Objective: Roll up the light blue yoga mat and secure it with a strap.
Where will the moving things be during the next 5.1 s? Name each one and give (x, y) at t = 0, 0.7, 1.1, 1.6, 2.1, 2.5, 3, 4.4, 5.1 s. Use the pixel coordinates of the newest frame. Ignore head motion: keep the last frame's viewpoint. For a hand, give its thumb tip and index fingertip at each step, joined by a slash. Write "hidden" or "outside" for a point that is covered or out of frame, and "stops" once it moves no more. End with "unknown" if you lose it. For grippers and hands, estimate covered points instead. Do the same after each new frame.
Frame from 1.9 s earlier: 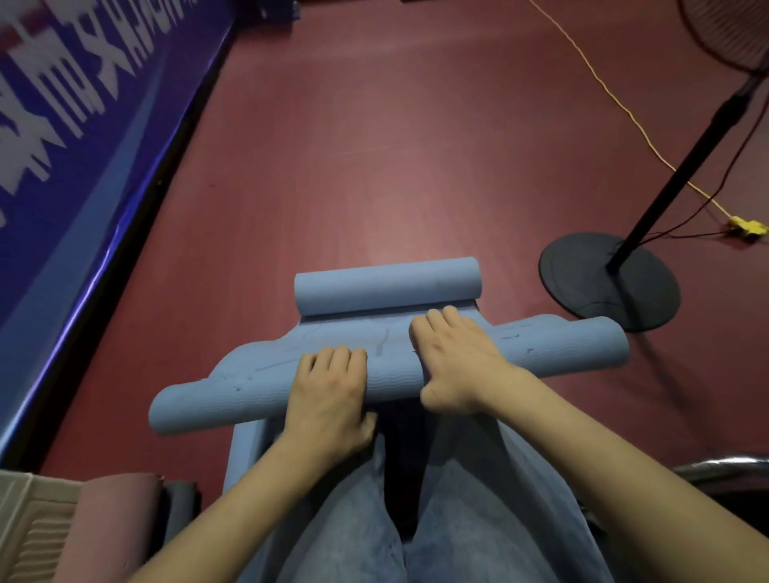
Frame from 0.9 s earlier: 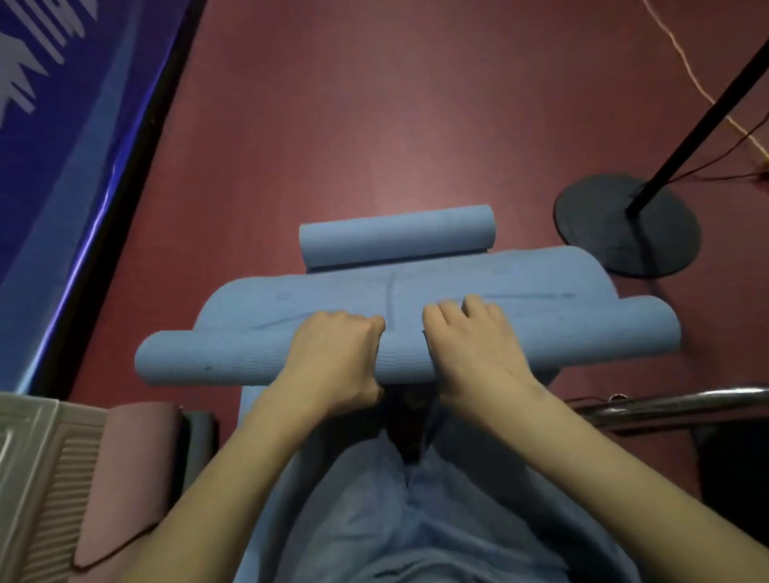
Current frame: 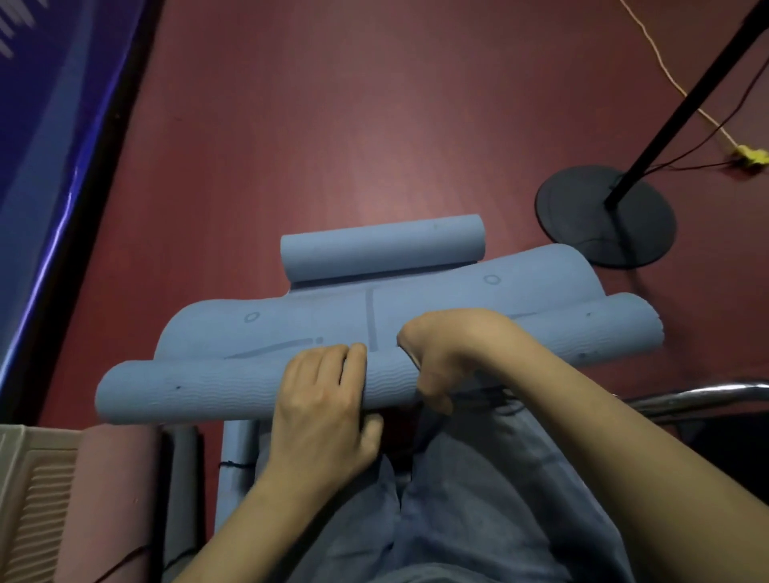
light blue yoga mat: (382, 363) (382, 339) (378, 335) (380, 323) (378, 307) (376, 301) (375, 293) (400, 383) (387, 361)
left hand: (357, 418)/(350, 359) (375, 386)/(359, 344) (375, 377)/(351, 332) (346, 356)/(356, 323) (355, 356)/(356, 320) (370, 335)/(354, 287) (348, 320)/(347, 273) (334, 456)/(354, 406) (348, 418)/(364, 347)
right hand: (442, 410)/(425, 380) (431, 401)/(415, 352) (408, 360)/(395, 327) (414, 367)/(399, 322) (399, 332)/(387, 292) (405, 330)/(401, 302) (406, 326)/(394, 297) (487, 433)/(467, 387) (445, 388)/(429, 349)

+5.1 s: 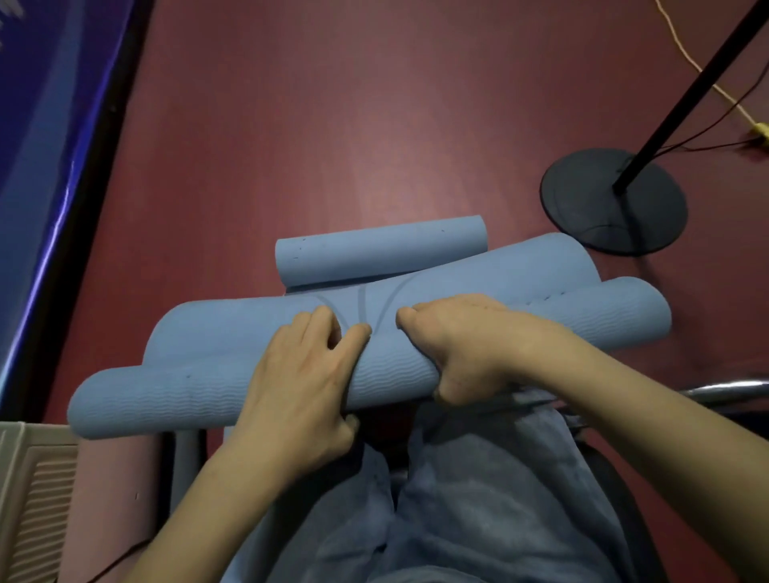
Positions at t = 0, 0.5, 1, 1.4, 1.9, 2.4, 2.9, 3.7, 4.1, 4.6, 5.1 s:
light blue yoga mat: (379, 358) (380, 335) (376, 313) (372, 305) (375, 293) (374, 270) (371, 260) (378, 335) (389, 376) (384, 362) (389, 324)
left hand: (338, 417)/(354, 343) (330, 380)/(341, 321) (355, 363)/(368, 311) (363, 340)/(335, 296) (346, 326)/(336, 283) (355, 312)/(342, 251) (345, 307)/(335, 252) (335, 398)/(330, 334) (354, 444)/(350, 368) (361, 445)/(330, 342) (355, 379)/(341, 326)
right hand: (438, 386)/(422, 346) (428, 384)/(406, 344) (422, 333)/(408, 292) (420, 344)/(396, 294) (410, 325)/(391, 260) (427, 301)/(406, 250) (418, 290)/(399, 248) (448, 364)/(425, 295) (458, 407)/(433, 342) (464, 412)/(423, 330) (435, 384)/(432, 291)

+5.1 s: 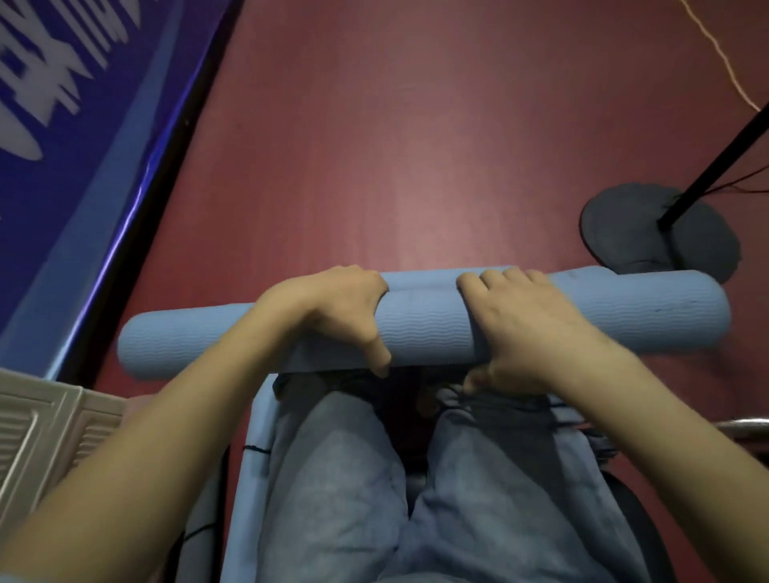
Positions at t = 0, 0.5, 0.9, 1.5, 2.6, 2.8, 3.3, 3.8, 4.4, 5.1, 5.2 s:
light blue yoga mat: (423, 325) (409, 309) (407, 301) (415, 280) (411, 270) (412, 271) (410, 275) (421, 359) (417, 365) (416, 319) (415, 313)
left hand: (387, 371)/(378, 323) (401, 339)/(399, 260) (385, 362)/(369, 287) (391, 324)/(380, 287) (378, 309)/(371, 271) (387, 309)/(378, 268) (378, 317)/(361, 263) (376, 416)/(364, 348) (384, 419)/(388, 322) (388, 369)/(390, 309) (384, 359)/(390, 312)
right hand: (461, 386)/(466, 299) (486, 350)/(470, 289) (478, 341)/(461, 289) (463, 317)/(471, 262) (454, 303)/(459, 247) (458, 298)/(462, 246) (463, 308)/(461, 258) (496, 419)/(492, 346) (503, 417)/(468, 362) (463, 357)/(464, 289) (470, 363)/(469, 289)

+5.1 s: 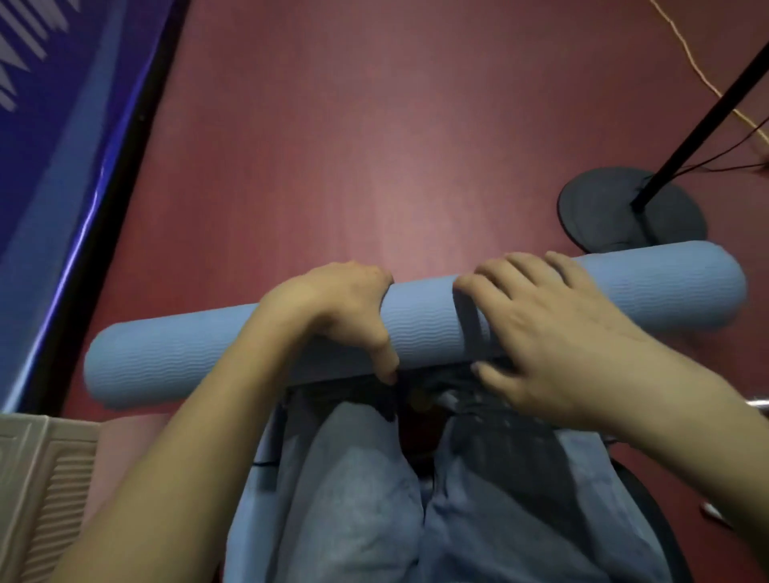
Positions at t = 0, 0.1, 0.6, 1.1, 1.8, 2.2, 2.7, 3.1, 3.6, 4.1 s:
light blue yoga mat: (418, 323) (417, 317) (400, 302) (398, 285) (433, 391) (420, 362) (408, 315) (405, 298) (404, 285) (416, 312)
left hand: (393, 378)/(388, 313) (388, 369)/(388, 316) (382, 344)/(372, 250) (364, 358)/(352, 252) (375, 472)/(371, 379) (372, 441)/(395, 296) (360, 328)/(345, 268) (369, 343)/(350, 257) (359, 357)/(337, 261) (356, 381)/(333, 305)
right hand: (475, 363)/(468, 288) (481, 367)/(471, 288) (451, 349)/(434, 237) (445, 348)/(429, 249) (519, 452)/(507, 369) (494, 410)/(461, 302) (456, 295)/(456, 260) (435, 273)/(482, 274) (466, 339)/(439, 244) (493, 356)/(454, 267)

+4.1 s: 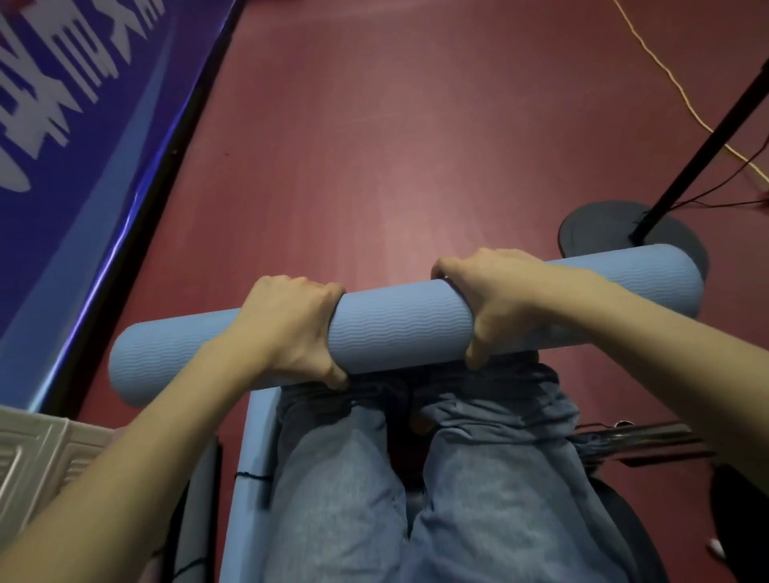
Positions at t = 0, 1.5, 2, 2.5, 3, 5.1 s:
light blue yoga mat: (402, 326) (390, 315) (403, 311) (403, 411) (402, 387) (391, 404)
left hand: (347, 385)/(331, 318) (383, 373)/(334, 307) (361, 376)/(355, 280) (352, 502)/(348, 387) (343, 448)/(367, 344) (319, 467)/(357, 374)
right hand: (470, 366)/(438, 287) (414, 327)/(455, 299) (448, 359)/(428, 277) (486, 482)/(438, 371) (463, 403)/(465, 341) (454, 407)/(436, 338)

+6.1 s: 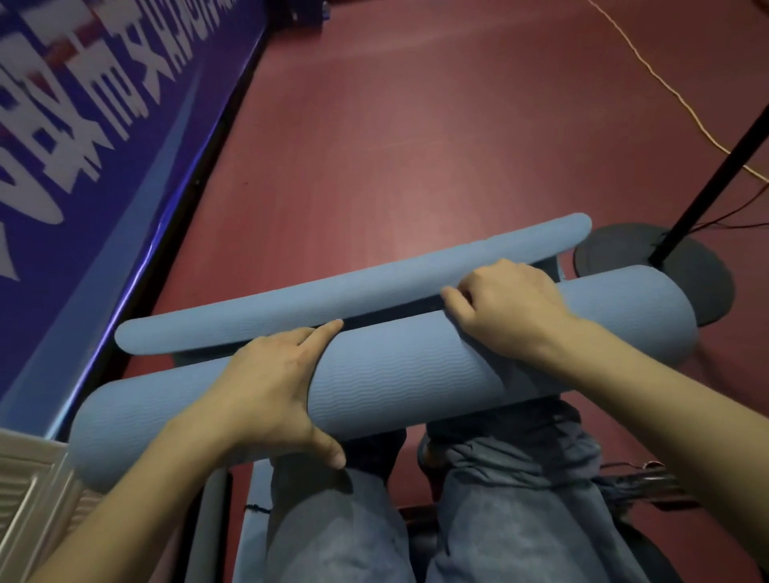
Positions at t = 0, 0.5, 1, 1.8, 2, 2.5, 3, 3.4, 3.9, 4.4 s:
light blue yoga mat: (390, 375) (409, 459) (392, 444) (389, 350) (392, 333) (339, 297) (398, 308) (392, 323) (377, 328) (322, 318)
left hand: (354, 467)/(347, 306) (314, 546)/(355, 413) (316, 516)/(350, 381) (286, 307)/(285, 322) (363, 422)/(359, 430) (339, 363)/(316, 325) (408, 370)/(381, 311) (409, 369)/(377, 314) (399, 348)/(356, 288) (255, 418)/(249, 422)
right hand: (444, 284)/(486, 313) (433, 363)/(496, 383) (419, 333)/(469, 354) (415, 411)/(407, 307) (401, 384)/(397, 298) (433, 364)/(410, 259) (416, 357)/(394, 250) (401, 368)/(398, 239) (367, 348)/(344, 246) (305, 323)/(302, 258)

